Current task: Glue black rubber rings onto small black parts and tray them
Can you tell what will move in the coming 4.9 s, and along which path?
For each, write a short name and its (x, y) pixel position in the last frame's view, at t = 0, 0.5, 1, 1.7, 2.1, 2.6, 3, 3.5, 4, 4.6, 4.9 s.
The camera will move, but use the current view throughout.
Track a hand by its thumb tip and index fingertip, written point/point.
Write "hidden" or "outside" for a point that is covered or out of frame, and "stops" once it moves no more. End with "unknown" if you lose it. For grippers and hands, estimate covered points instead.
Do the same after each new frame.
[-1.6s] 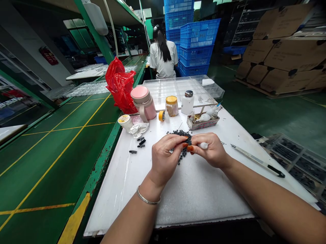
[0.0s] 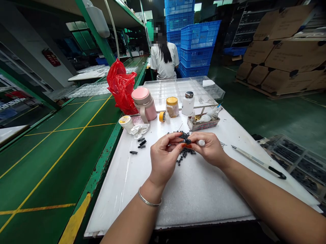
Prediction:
left hand: (185, 144)/(181, 134) (188, 145)/(184, 135) (185, 144)/(183, 135) (185, 141)/(186, 139) (187, 143)/(186, 141) (185, 141)/(184, 139) (188, 144)/(185, 139) (188, 143)/(184, 139) stops
right hand: (186, 145)/(186, 146) (188, 149)/(189, 151) (188, 147)/(186, 146) (187, 143)/(188, 147) (186, 145)/(188, 147) (189, 142)/(189, 142) (189, 142)/(191, 146) (187, 142)/(188, 145) (188, 142)/(187, 140) stops

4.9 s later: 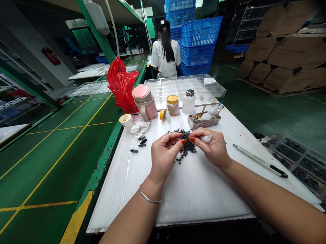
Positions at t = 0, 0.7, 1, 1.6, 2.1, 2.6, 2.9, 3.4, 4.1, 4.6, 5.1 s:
left hand: (187, 140)/(183, 136) (188, 141)/(184, 136) (188, 141)/(185, 136) (186, 140)/(182, 134) (189, 141)/(185, 135) (186, 139)/(186, 140) (186, 140)/(186, 142) (185, 139)/(184, 142) (185, 139)/(183, 141) (187, 142)/(183, 136) (183, 140)/(184, 134)
right hand: (190, 138)/(189, 139) (188, 141)/(189, 140) (188, 141)/(189, 140) (187, 142)/(186, 138) (189, 139)/(187, 140) (187, 143)/(189, 144) (187, 142)/(190, 145) (187, 143)/(189, 145) (185, 142)/(188, 145) (185, 141)/(186, 143) (186, 139)/(186, 140)

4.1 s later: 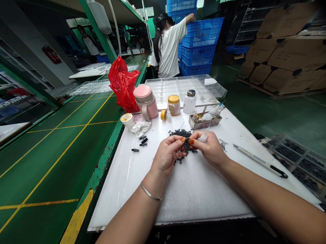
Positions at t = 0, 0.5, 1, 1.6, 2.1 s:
small white glue bottle: (203, 139) (202, 137) (202, 137) (203, 137) (293, 104)
left hand: (186, 139)/(184, 140) (189, 142)/(184, 136) (184, 139)/(185, 134) (185, 141)/(184, 134) (193, 145)/(189, 138)
right hand: (187, 141)/(189, 145) (186, 140)/(187, 143) (187, 139)/(187, 139) (187, 138)/(188, 140) (269, 93)/(261, 99)

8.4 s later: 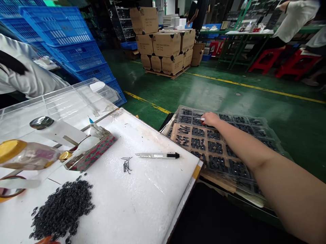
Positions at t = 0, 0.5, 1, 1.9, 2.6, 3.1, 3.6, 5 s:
small white glue bottle: (203, 119) (205, 115) (169, 113) (51, 236) (57, 243) outside (56, 243) (63, 233)
small black plastic part: hidden hidden (158, 127) outside outside outside outside outside
right hand: (202, 123)/(204, 121) (202, 118)/(204, 117) (155, 124)/(158, 121) outside outside outside outside outside

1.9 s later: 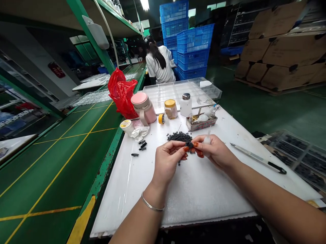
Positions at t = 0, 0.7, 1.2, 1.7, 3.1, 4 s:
right hand: (193, 145)/(192, 148) (195, 149)/(194, 151) (194, 151)/(194, 151) (194, 151)/(194, 152) (194, 149)/(192, 149) (192, 149)/(192, 151)

